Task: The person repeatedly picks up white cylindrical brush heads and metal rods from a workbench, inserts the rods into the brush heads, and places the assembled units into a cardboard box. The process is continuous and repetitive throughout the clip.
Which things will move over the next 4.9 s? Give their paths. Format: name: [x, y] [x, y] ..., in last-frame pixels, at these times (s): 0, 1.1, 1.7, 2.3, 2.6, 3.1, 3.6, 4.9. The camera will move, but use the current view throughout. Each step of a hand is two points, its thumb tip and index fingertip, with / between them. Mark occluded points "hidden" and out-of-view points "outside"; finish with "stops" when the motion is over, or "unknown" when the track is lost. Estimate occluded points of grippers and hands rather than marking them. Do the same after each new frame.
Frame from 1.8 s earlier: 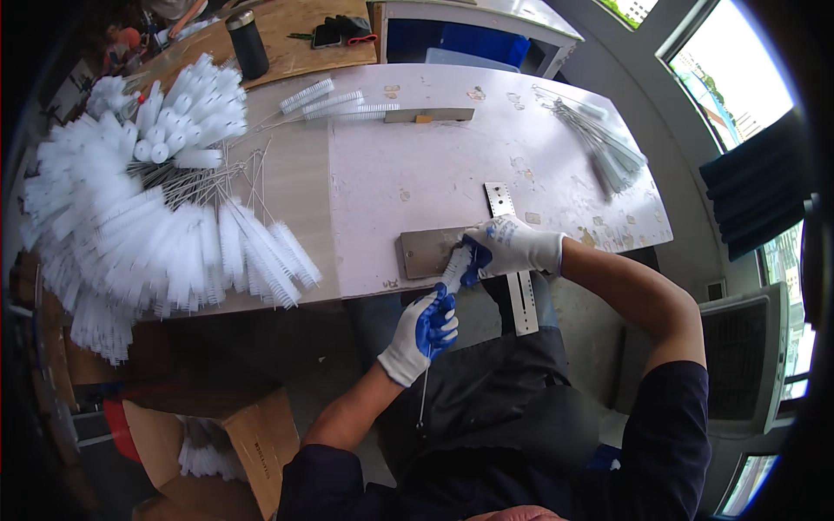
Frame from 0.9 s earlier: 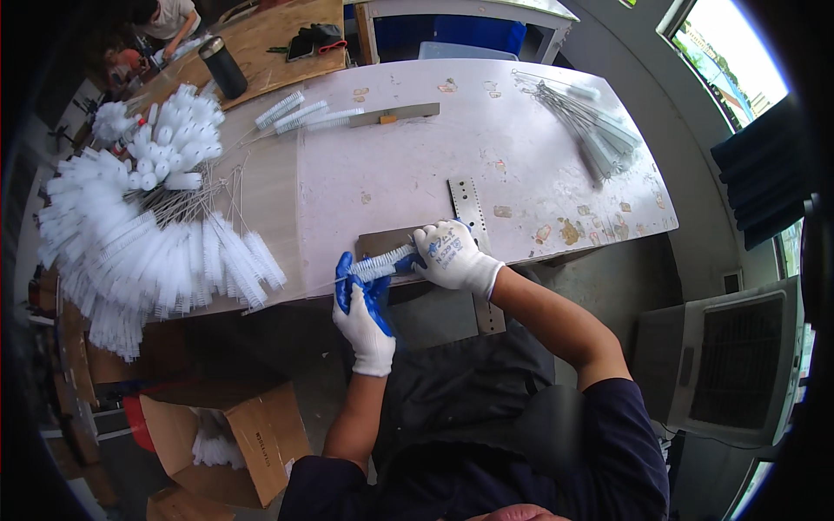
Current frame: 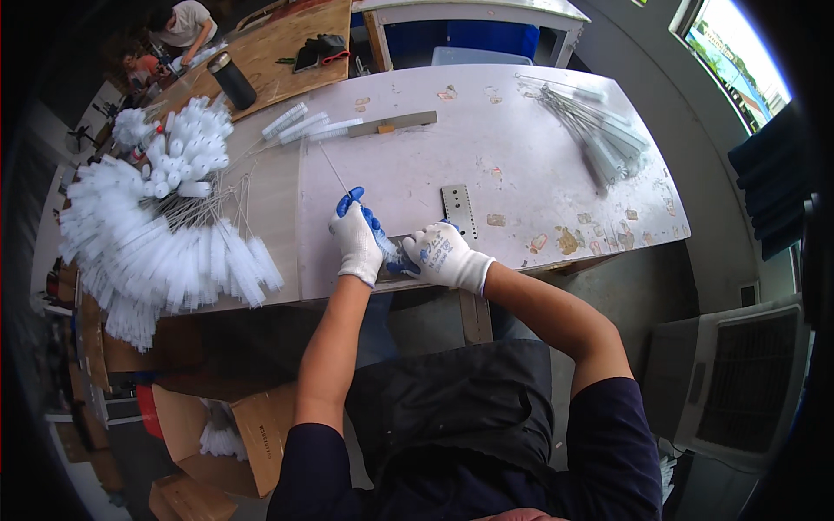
white bristle brush on wire rod: [379, 240] [384, 221] [386, 223] [398, 217] [372, 214] [373, 223] [370, 230] hidden
left hand: [359, 202]/[363, 189] [375, 191]/[384, 182] [377, 189]/[386, 181] [392, 183]/[400, 178] [348, 190]/[348, 195] [353, 201]/[344, 198] [333, 203]/[328, 193] [342, 207]/[332, 204]
right hand: [408, 263]/[417, 251] [395, 265]/[412, 249] [397, 263]/[411, 247] [394, 260]/[411, 245] [397, 254]/[413, 239] [394, 253]/[411, 240] [388, 253]/[399, 243] [505, 191]/[508, 162]

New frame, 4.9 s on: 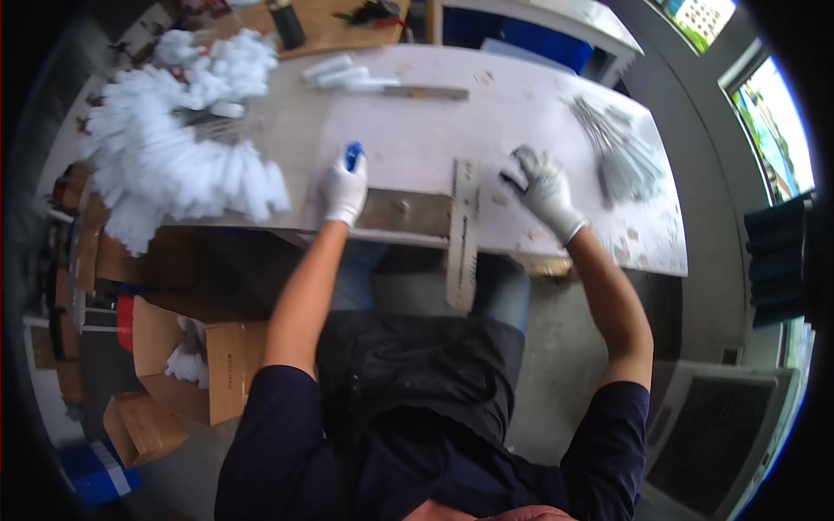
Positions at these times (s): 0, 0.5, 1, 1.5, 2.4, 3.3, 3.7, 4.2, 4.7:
white bristle brush on wire rod: hidden hidden hidden [275, 177] [247, 182] [384, 172] [396, 159] [403, 159] [402, 162]
left hand: [354, 158]/[346, 154] [361, 159]/[352, 151] [252, 170]/[240, 159] [272, 159]/[264, 150] [256, 159]/[255, 163] [384, 128]/[386, 119] [392, 118]/[392, 121] [407, 129]/[415, 133] [404, 143]/[409, 139]
right hand: [510, 175]/[518, 149] [416, 199]/[414, 175] [411, 195]/[414, 176] [409, 195]/[413, 174] [409, 192]/[415, 175] [419, 189]/[427, 188] [394, 184]/[412, 186] [405, 174]/[413, 175] [407, 179]/[411, 176]

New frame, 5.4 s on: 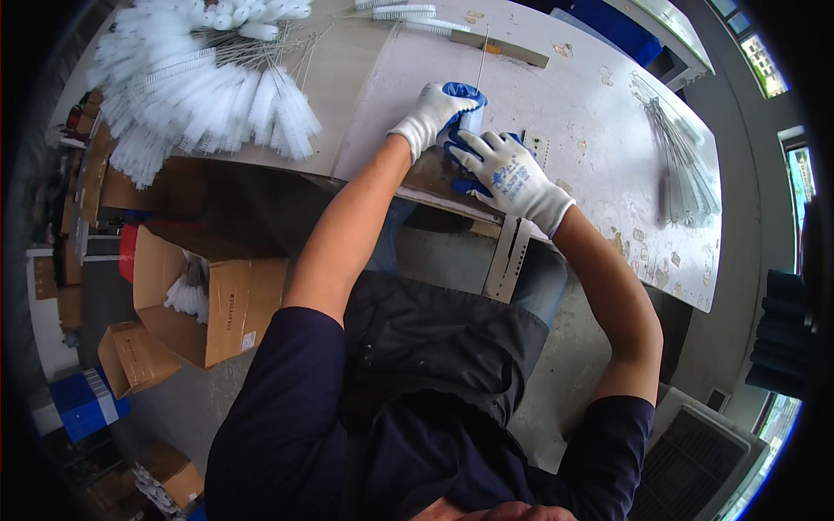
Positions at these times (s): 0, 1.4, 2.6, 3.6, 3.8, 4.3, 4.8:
white bristle brush on wire rod: [472, 120] [424, 164] [446, 207] [403, 154] [416, 144] [461, 138] [446, 132]
left hand: [478, 103]/[467, 100] [426, 158]/[434, 149] [422, 217]/[426, 231] [383, 135]/[389, 116] [401, 110]/[405, 98] [472, 106]/[488, 106] [448, 98]/[455, 105]
right hand: [473, 185]/[456, 150] [474, 179]/[484, 174] [473, 212]/[485, 188] [445, 184]/[464, 181] [445, 182]/[464, 179] [440, 189]/[459, 185] [445, 170]/[461, 176]

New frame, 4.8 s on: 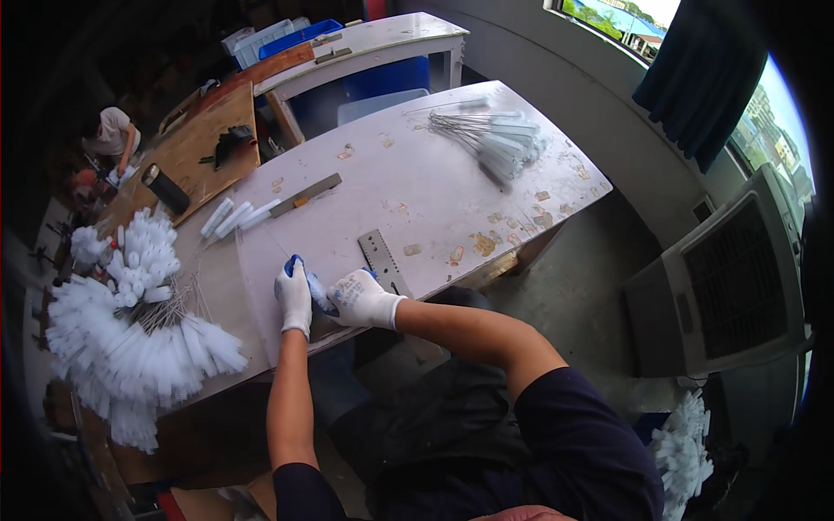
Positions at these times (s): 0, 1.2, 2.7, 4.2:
white bristle brush on wire rod: [314, 287] [493, 128] hidden hidden
left hand: [298, 263]/[307, 263] [294, 280]/[294, 275] [222, 340]/[213, 330] [211, 322]/[210, 315]
right hand: [332, 311]/[346, 305] [496, 143]/[505, 116] [343, 318]/[330, 289] [345, 319]/[330, 289]

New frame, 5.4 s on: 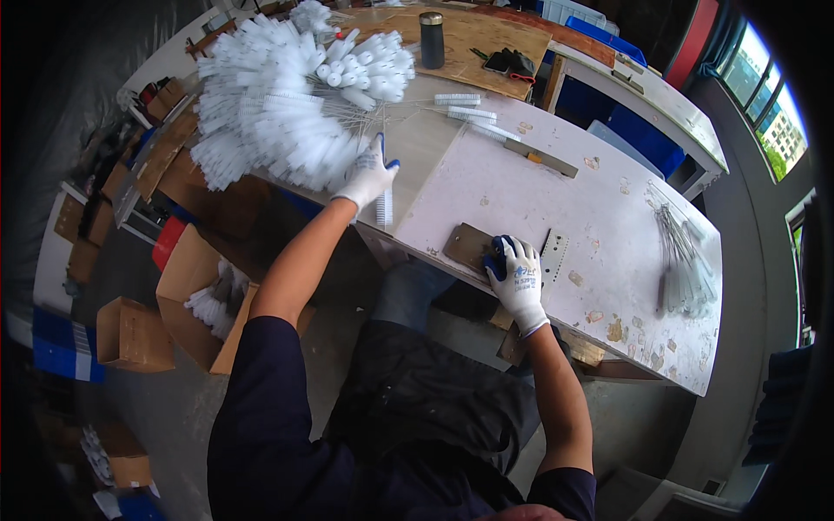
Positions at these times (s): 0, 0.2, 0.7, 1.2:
white bristle brush on wire rod: [384, 195] [380, 196] [451, 213] [499, 212]
left hand: [392, 161]/[374, 133] [392, 163]/[376, 138] [452, 180]/[454, 158] [504, 180]/[505, 164]
right hand: [490, 265]/[500, 239] [489, 264]/[499, 238] [497, 267]/[504, 243] [516, 257]/[520, 244]

